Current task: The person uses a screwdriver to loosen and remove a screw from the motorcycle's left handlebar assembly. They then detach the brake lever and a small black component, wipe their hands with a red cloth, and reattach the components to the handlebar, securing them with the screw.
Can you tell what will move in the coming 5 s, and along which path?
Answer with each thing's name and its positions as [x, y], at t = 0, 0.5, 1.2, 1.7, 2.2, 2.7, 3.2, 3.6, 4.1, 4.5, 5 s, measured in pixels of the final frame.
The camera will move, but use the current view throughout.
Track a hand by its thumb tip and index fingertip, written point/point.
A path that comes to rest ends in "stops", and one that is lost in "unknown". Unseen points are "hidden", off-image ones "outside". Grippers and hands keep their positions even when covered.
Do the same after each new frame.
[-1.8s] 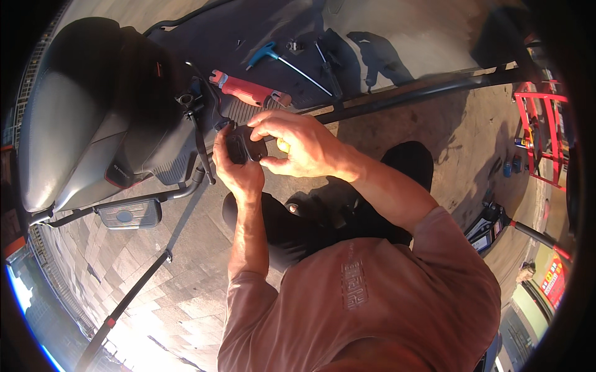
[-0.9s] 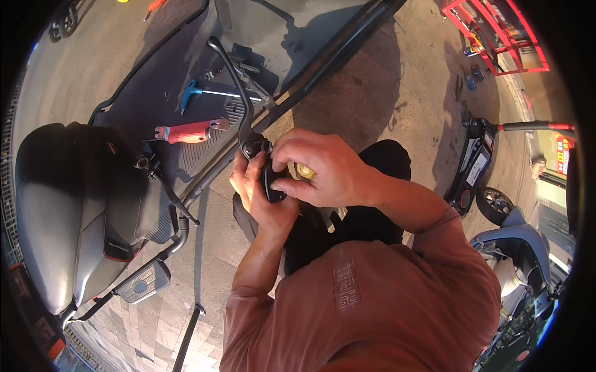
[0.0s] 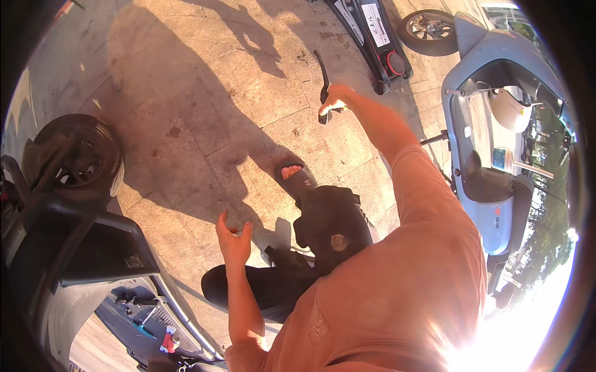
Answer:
yellow and black screwdriver: [337, 109] [355, 99] [289, 205] [185, 359] [232, 209] stops
left hand: [249, 224]/[225, 212] [251, 233]/[236, 227] outside [226, 365]/[216, 363] [235, 332]/[222, 327] [216, 287]/[194, 274] outside unknown
right hand: [321, 115]/[330, 101] [332, 113]/[338, 100] [206, 226]/[187, 218] [141, 298]/[125, 290] [240, 180]/[241, 180] [161, 141]/[168, 133] unknown

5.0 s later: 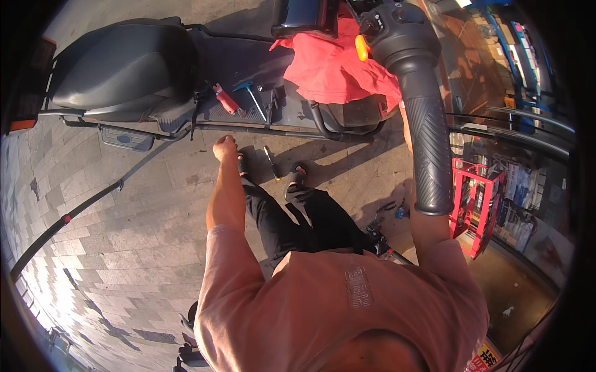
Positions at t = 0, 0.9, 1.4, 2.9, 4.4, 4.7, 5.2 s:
red cloth: [335, 67] [335, 67] [321, 88] [327, 164] [419, 94] [396, 55] [407, 39]
left hand: [230, 134]/[230, 136] [248, 125]/[251, 121] [344, 111]/[336, 95] [367, 200]/[363, 186] [423, 83]/[419, 83] [408, 55]/[396, 57] [409, 34]/[399, 39]
right hand: [403, 102]/[411, 84] [450, 98]/[439, 74] [380, 149]/[381, 144] [373, 176]/[363, 158] [436, 84]/[418, 79] [426, 51]/[408, 48] [412, 34]/[399, 34]

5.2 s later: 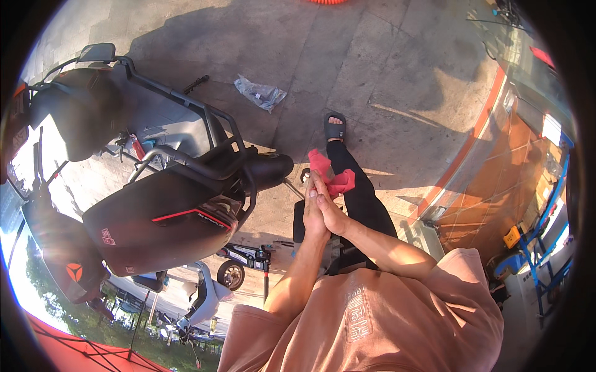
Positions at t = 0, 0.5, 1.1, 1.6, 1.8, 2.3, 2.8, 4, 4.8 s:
red cloth: [331, 175] [297, 150] [318, 163] [257, 133] [261, 53] outside outside [165, 63] [163, 57]
left hand: [313, 189]/[313, 172] [303, 169]/[309, 158] [275, 192]/[290, 176] [252, 138]/[261, 121] [233, 78]/[253, 67] outside [180, 27]/[178, 30] [134, 72]/[136, 73] [138, 66]/[140, 65]
right hand: [314, 194]/[309, 171] [314, 166]/[307, 162] [275, 159]/[269, 155] [250, 139]/[251, 122] [228, 72]/[229, 70] outside outside [146, 64]/[148, 67] [146, 59]/[148, 64]

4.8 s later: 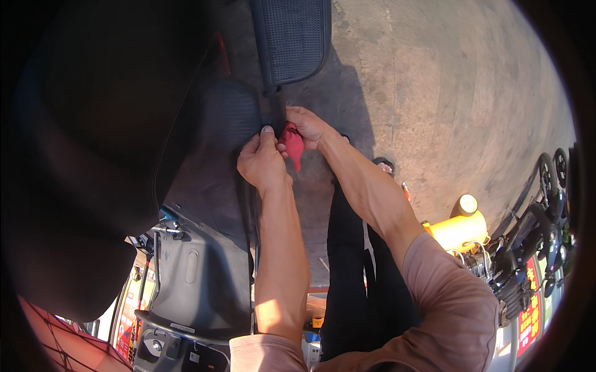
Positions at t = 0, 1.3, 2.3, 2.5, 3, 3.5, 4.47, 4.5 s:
red cloth: [292, 144] [284, 353] [131, 371] outside stops
new black brake lever assembly: [121, 179] [121, 179] [121, 179] [121, 179] [121, 179] [121, 179] [134, 169] [135, 167]
small black screw: [267, 126] [299, 339] [180, 323] [155, 313] [132, 312] [124, 282] hidden hidden
left hand: [267, 128]/[270, 132] [298, 347]/[299, 346] [178, 331]/[180, 330] [153, 321]/[154, 320] [130, 325]/[129, 320] [117, 292]/[117, 289] [138, 153]/[135, 144] [139, 151]/[137, 143]
right hand: [279, 111]/[271, 114] [270, 351]/[275, 348] outside outside [137, 338]/[130, 338] [121, 295]/[119, 293] [135, 223]/[141, 221] [130, 224]/[135, 222]

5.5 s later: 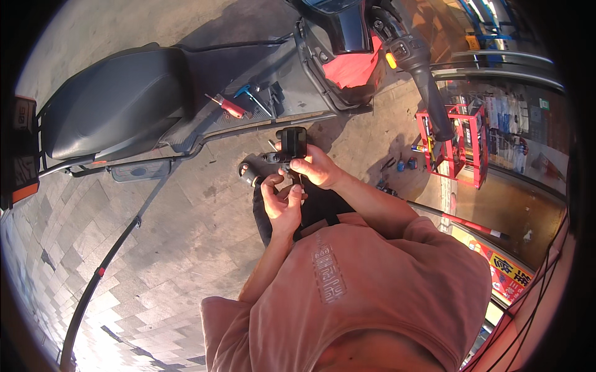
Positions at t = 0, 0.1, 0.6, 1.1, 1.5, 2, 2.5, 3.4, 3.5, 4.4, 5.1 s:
new black brake lever assembly: [291, 149] [290, 154] [347, 181] [404, 175] [425, 180] [455, 163] [465, 160] [430, 232] [424, 238] [382, 194] [288, 148]
small black screw: hidden hidden hidden hidden hidden [455, 167] [469, 163] [418, 226] [411, 229] [359, 190] [287, 153]
left hand: [295, 186]/[282, 177] [256, 185]/[265, 176] [303, 182]/[318, 165] [378, 179]/[362, 156] [392, 146]/[388, 161] [451, 154]/[446, 156] [463, 159]/[456, 152] [401, 226]/[394, 204] [394, 231]/[387, 206] [340, 195]/[332, 169] [270, 156]/[275, 130]
right hand: [289, 164]/[277, 151] [290, 168]/[276, 157] [318, 164]/[300, 178] [377, 182]/[376, 161] [414, 185]/[421, 169] [453, 171]/[457, 167] [467, 167]/[471, 162] [418, 229]/[423, 223] [411, 230]/[416, 225] [363, 194]/[366, 184] [293, 160]/[297, 145]

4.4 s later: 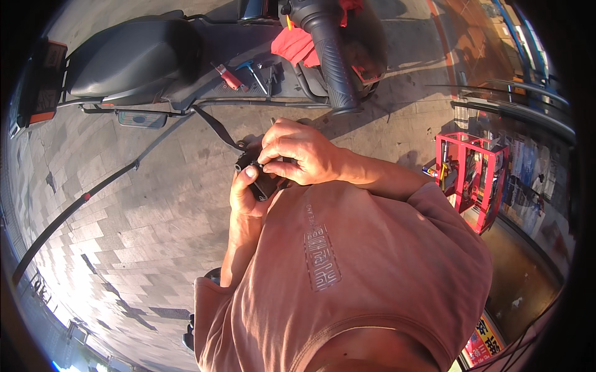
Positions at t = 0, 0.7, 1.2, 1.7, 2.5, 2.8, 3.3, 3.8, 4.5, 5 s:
new black brake lever assembly: [253, 168] [188, 117] [182, 110] [177, 104] [175, 104] [175, 104] [170, 103] [173, 104] [178, 107] [175, 103]
small black screw: [260, 166] [190, 114] [181, 111] [183, 117] [174, 116] [182, 118] hidden hidden hidden hidden
left hand: [249, 169]/[261, 144] [184, 116]/[206, 96] [179, 117]/[201, 85] [172, 119]/[194, 72] [162, 117]/[199, 71] [159, 118]/[193, 71] [160, 124]/[190, 71] [171, 126]/[186, 74] [168, 123]/[195, 78] [171, 123]/[188, 73]
right hand: [268, 173]/[268, 161] [196, 121]/[197, 107] [183, 117]/[187, 106] [188, 125]/[188, 113] [181, 121]/[176, 111] [190, 124]/[184, 113] [204, 91]/[210, 86] [200, 95]/[208, 90] [194, 103]/[203, 96] [199, 93]/[204, 91]

